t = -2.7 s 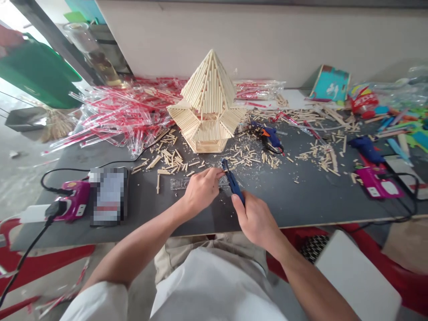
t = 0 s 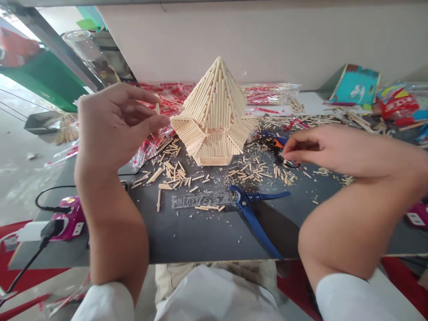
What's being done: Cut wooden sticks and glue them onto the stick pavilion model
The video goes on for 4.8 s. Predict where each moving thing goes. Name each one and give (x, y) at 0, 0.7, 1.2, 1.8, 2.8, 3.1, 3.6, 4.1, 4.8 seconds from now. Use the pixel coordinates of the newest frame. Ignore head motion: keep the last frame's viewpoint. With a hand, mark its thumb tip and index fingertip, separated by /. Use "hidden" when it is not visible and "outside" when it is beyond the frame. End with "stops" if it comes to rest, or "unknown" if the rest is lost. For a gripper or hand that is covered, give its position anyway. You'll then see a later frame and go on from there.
short wooden stick piece: (158, 109) (223, 138) (237, 138) (241, 141) (205, 120) (191, 113) (211, 120) (234, 133) (234, 134)
left hand: (165, 123)/(155, 103) (222, 144)/(216, 143) (235, 151)/(242, 131) (234, 147)/(239, 135) (205, 133)/(207, 111) (198, 128)/(198, 106) (208, 135)/(214, 113) (223, 143)/(239, 136) (234, 145)/(240, 127)
right hand: (279, 157)/(284, 157) (236, 143)/(235, 135) (233, 140)/(235, 141) (244, 131)/(243, 133) (291, 132)/(286, 141) unknown

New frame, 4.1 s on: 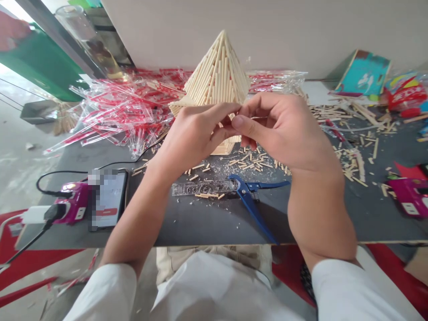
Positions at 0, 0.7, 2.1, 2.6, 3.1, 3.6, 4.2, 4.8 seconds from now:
short wooden stick piece: (237, 114) (236, 116) (232, 105) stops
left hand: (225, 126)/(241, 118) (236, 128)/(243, 109) (232, 114)/(232, 98) (232, 115)/(235, 97) (235, 112)/(236, 97) (235, 114)/(237, 95) (237, 119)/(232, 95) (234, 114)/(234, 98)
right hand: (225, 120)/(236, 126) (228, 114)/(242, 116) unknown

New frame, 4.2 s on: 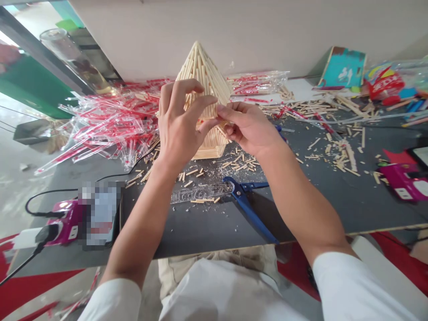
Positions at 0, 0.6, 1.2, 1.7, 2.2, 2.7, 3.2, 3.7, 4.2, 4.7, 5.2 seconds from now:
short wooden stick piece: (217, 110) (216, 111) (216, 112) (216, 110) (215, 111) (216, 111) (218, 112) (216, 111) (215, 116) (213, 140) (212, 159)
left hand: (221, 123)/(214, 101) (217, 119)/(216, 103) (159, 118)/(138, 63) (215, 127)/(213, 99) (216, 119)/(216, 100) (216, 121)/(220, 102) (215, 118)/(216, 102) (212, 119)/(214, 103) (210, 122)/(218, 112) (200, 157)/(204, 157) (204, 174)/(208, 172)
right hand: (207, 103)/(228, 118) (208, 104)/(228, 116) (208, 107)/(228, 117) (208, 104)/(227, 117) (208, 105)/(228, 117) (208, 105)/(227, 117) (220, 88)/(225, 110) (208, 115)/(227, 111) (211, 129)/(226, 113) (234, 183)/(240, 168) (251, 201)/(254, 184)

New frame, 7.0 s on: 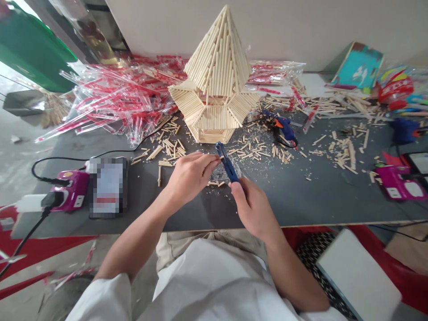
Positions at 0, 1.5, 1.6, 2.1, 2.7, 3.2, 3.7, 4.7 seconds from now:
blue-handled cutting pliers: (229, 168) (256, 171) (260, 173) (263, 172) (260, 170) stops
blue hot glue gun with orange trigger: (284, 129) (284, 129) (284, 129) (284, 129) (296, 111) outside (317, 34) (310, 37)
short wooden stick piece: (221, 158) (218, 144) (219, 134) (180, 13) (135, 19) (154, 33) (171, 50) (181, 55)
left hand: (217, 161)/(220, 162) (218, 148)/(218, 150) (223, 139)/(220, 142) (191, 21)/(183, 4) (152, 42)/(136, 4) (160, 53)/(161, 50) (172, 71)/(173, 50) (183, 72)/(187, 49)
right hand: (232, 182)/(231, 190) (253, 181)/(264, 177) (255, 182)/(271, 172) (266, 171)/(277, 156) (291, 126)/(297, 119) (314, 57)/(349, 29) (296, 77)/(316, 41) (303, 71)/(313, 27)

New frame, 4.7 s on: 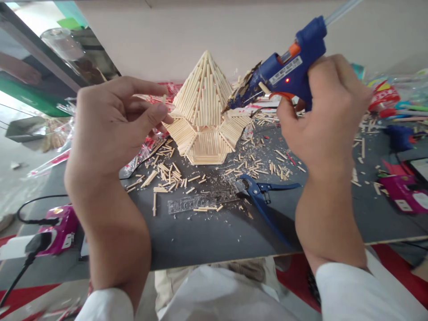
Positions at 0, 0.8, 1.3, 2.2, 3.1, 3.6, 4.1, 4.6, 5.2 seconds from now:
blue hot glue gun with orange trigger: (289, 73) (284, 79) (280, 83) hidden hidden hidden hidden hidden hidden
short wooden stick piece: (165, 99) (172, 103) (174, 106) (207, 142) (215, 136) (217, 137) (218, 140) (219, 144) (224, 127)
left hand: (168, 113)/(170, 93) (176, 118)/(178, 98) (178, 118)/(177, 101) (206, 143)/(206, 143) (216, 141)/(216, 129) (220, 142)/(216, 125) (219, 140)/(217, 117) (217, 146)/(203, 126) (207, 121)/(196, 115)
right hand: (287, 103)/(291, 64) (283, 106)/(281, 85) (282, 107)/(279, 94) unknown

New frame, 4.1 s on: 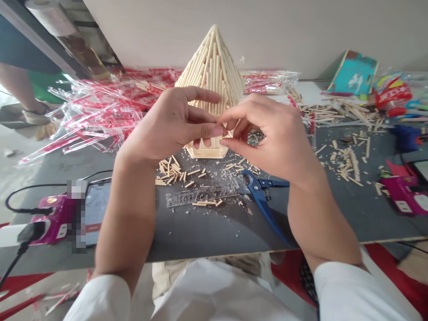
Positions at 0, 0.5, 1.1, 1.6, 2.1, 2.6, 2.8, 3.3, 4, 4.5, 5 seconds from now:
short wooden stick piece: (222, 130) (223, 135) (230, 116) (229, 107) (228, 108) (228, 109) (230, 106) (229, 105) (230, 105) hidden hidden
left hand: (223, 131)/(222, 105) (222, 136)/(207, 115) (211, 108)/(199, 101) (192, 104)/(190, 100) (198, 109)/(196, 105) (200, 112)/(201, 108) (196, 101)/(198, 98) (201, 101)/(178, 62) (205, 101)/(188, 77) (197, 101)/(179, 63) (183, 98)/(183, 71)
right hand: (224, 140)/(219, 129) (227, 142)/(216, 135) (235, 124)/(231, 116) (231, 114)/(227, 101) (232, 112)/(224, 103) (229, 114)/(226, 101) (233, 108)/(235, 96) (222, 105)/(221, 96) (230, 95)/(224, 96) unknown

